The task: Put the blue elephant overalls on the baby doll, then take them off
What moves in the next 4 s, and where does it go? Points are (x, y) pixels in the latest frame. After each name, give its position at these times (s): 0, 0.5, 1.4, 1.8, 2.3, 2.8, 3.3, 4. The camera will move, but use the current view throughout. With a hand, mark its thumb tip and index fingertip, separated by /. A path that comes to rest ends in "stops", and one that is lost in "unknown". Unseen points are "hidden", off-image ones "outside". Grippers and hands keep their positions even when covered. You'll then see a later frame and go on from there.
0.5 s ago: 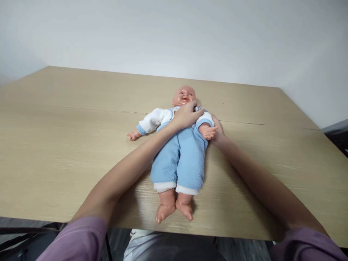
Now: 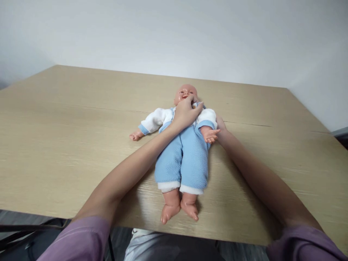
left hand: (202, 104)/(197, 106) (200, 111)/(199, 108) (189, 111)/(187, 106) (165, 128)/(163, 127) (163, 122)/(158, 129) (162, 123)/(159, 122) (218, 134)/(226, 117) (219, 106)/(217, 93)

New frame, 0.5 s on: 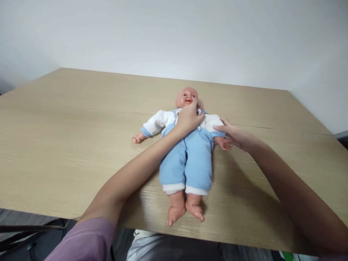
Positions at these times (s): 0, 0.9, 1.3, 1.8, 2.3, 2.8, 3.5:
left hand: (202, 113)/(202, 110) (193, 113)/(190, 108) (168, 130)/(167, 128) (166, 124)/(161, 131) (166, 125)/(163, 124) (221, 136)/(228, 119) (222, 108)/(220, 96)
right hand: (216, 127)/(214, 120) (228, 136)/(229, 127) (212, 130)/(213, 139) (214, 124)/(215, 130) (226, 139)/(228, 132) (227, 139)/(234, 130) (214, 143)/(212, 132)

